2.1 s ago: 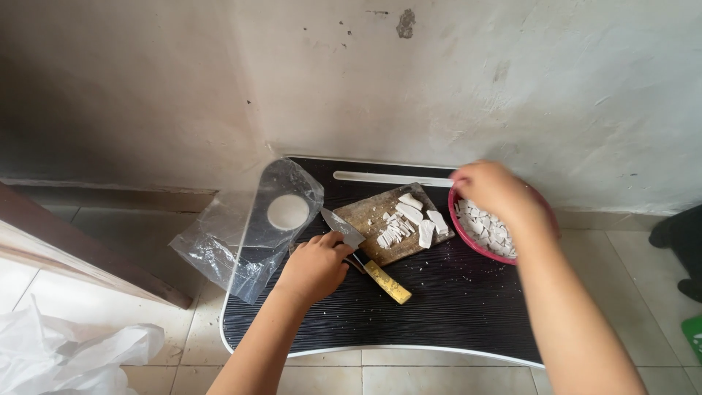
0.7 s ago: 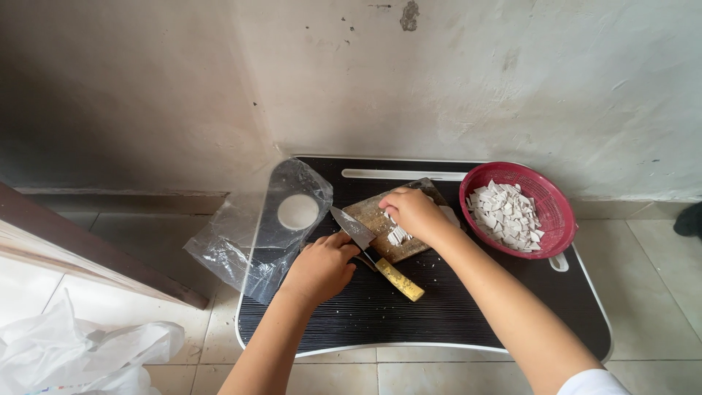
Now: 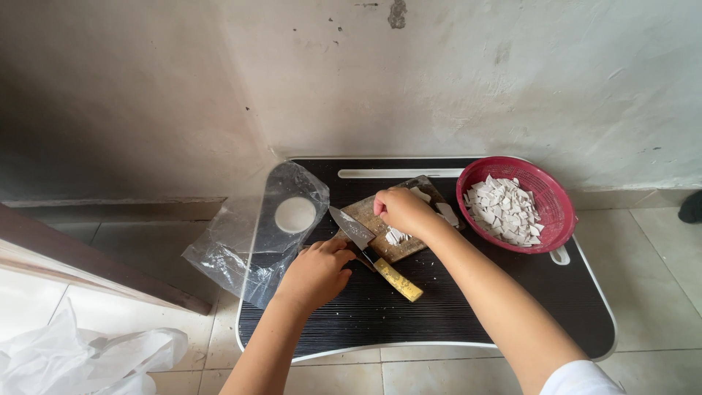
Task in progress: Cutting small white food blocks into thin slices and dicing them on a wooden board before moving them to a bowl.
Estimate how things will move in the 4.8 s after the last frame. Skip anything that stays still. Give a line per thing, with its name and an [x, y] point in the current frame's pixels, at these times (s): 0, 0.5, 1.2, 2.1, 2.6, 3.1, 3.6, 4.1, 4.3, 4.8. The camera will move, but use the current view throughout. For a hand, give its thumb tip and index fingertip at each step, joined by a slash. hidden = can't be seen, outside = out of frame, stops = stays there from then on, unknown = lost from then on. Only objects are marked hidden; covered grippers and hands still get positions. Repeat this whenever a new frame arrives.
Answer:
bunch of diced white pieces: [404, 221] [404, 221] [405, 224] [393, 219] [399, 207] [476, 162] hidden hidden hidden hidden
left hand: [349, 274]/[351, 258] [350, 265]/[353, 249] [363, 246]/[366, 229] [346, 248]/[353, 235] [348, 252]/[354, 242] stops
right hand: [383, 216]/[381, 217] [489, 175]/[484, 169] [420, 234]/[396, 210] [402, 219]/[392, 217] [403, 210]/[395, 210] [478, 165]/[468, 160] [509, 164]/[495, 163] [427, 213]/[414, 220] [412, 210]/[396, 217] [409, 207]/[397, 215]

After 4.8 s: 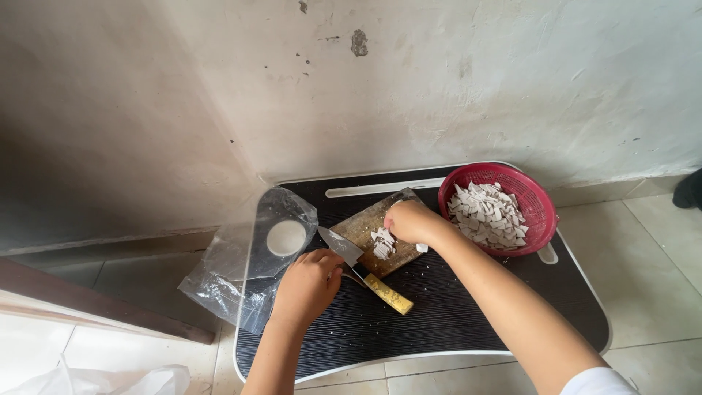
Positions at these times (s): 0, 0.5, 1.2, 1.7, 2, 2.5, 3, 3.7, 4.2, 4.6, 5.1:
bunch of diced white pieces: [384, 236] [378, 237] [385, 243] [380, 241] [382, 236] [476, 176] hidden hidden hidden hidden hidden
right hand: [395, 220]/[384, 229] [386, 234]/[372, 235] [393, 246]/[382, 239] [384, 240]/[382, 239] [387, 237]/[383, 235] [480, 181]/[478, 172] [454, 185]/[441, 180] [389, 245]/[388, 242] [434, 187]/[429, 191] [443, 192]/[439, 195] [383, 247]/[387, 252]

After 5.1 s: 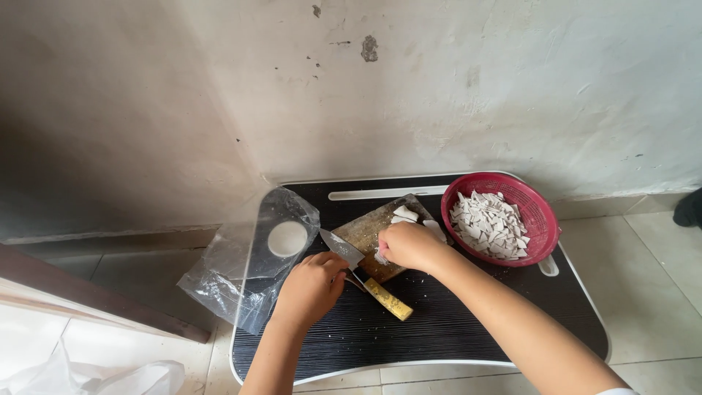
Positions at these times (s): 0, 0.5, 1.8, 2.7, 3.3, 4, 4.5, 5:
small clump of white slices: [381, 257] [381, 257] [381, 257] [381, 244] [463, 179] hidden hidden hidden
right hand: [386, 252]/[390, 257] [380, 261]/[390, 256] [477, 183]/[475, 181] [379, 254]/[383, 248] [460, 188]/[459, 176] [506, 182]/[502, 176] [465, 201]/[465, 197] [438, 257]/[421, 252]

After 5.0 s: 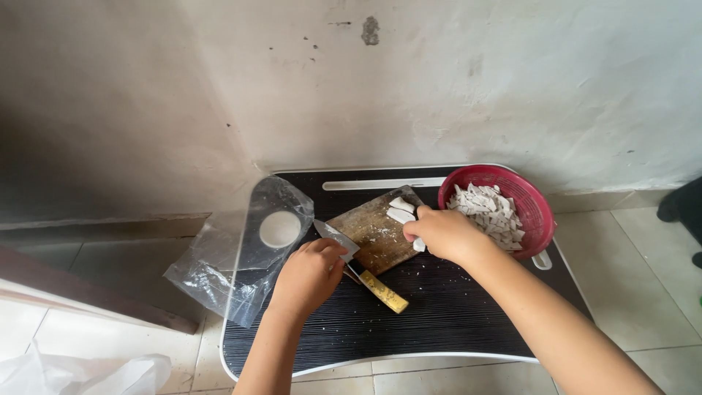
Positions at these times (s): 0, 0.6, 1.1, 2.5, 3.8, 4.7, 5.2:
knife with yellow handle: [359, 270] [359, 270] [356, 260] [381, 253] stops
white food block: [419, 241] [365, 239] [373, 236] hidden hidden [358, 250] [358, 248]
left hand: [341, 263]/[344, 254] [337, 264]/[340, 255] [327, 253]/[328, 240] [362, 254]/[352, 240] [359, 258]/[357, 249] stops
right hand: [434, 249]/[416, 244] [373, 246]/[370, 234] [358, 280]/[367, 257] [390, 272]/[392, 254] [386, 268]/[397, 271] [385, 267]/[395, 270] [390, 271]/[401, 273]

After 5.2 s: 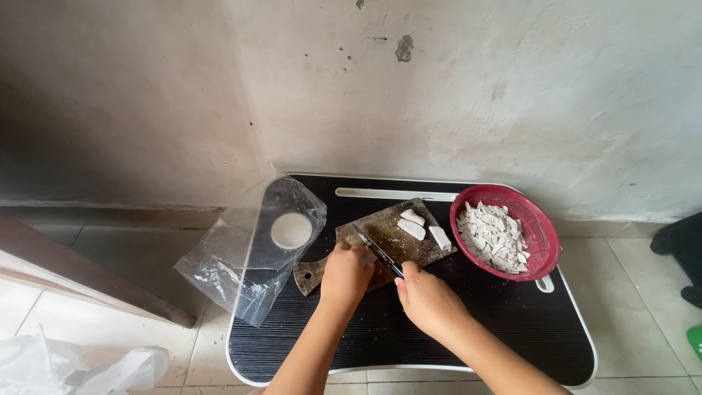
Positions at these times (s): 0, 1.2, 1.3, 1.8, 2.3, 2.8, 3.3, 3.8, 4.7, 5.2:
knife with yellow handle: [391, 264] [387, 261] [387, 261] [385, 260] [391, 265] [388, 265] [386, 262] [378, 255] [396, 255] [398, 256]
white food block: [369, 257] hidden hidden [366, 258] [367, 257] [366, 257] [365, 258] [364, 259] [405, 252] [405, 252]
right hand: [399, 282]/[409, 285] [394, 278]/[405, 282] [392, 276]/[403, 280] [393, 275]/[400, 274] [398, 279]/[408, 285] [396, 280]/[405, 283] [393, 277]/[404, 281] [385, 269]/[392, 268] [404, 271]/[415, 275] [406, 272]/[418, 275]

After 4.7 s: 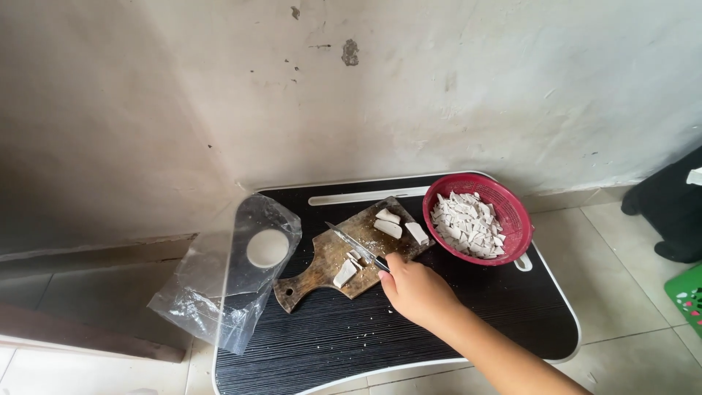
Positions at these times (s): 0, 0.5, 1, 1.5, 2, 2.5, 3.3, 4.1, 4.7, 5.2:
knife with yellow handle: [374, 260] [376, 261] [378, 262] [380, 271] [371, 273] [370, 273] [364, 268] [371, 269] [364, 270] [360, 266]
right hand: [384, 275]/[396, 277] [386, 275]/[398, 276] [389, 277]/[402, 279] [387, 284]/[402, 290] [381, 288]/[393, 292] [379, 289]/[389, 289] [372, 283]/[381, 286] [380, 283]/[390, 286] [375, 286]/[385, 288] [369, 281]/[380, 286]

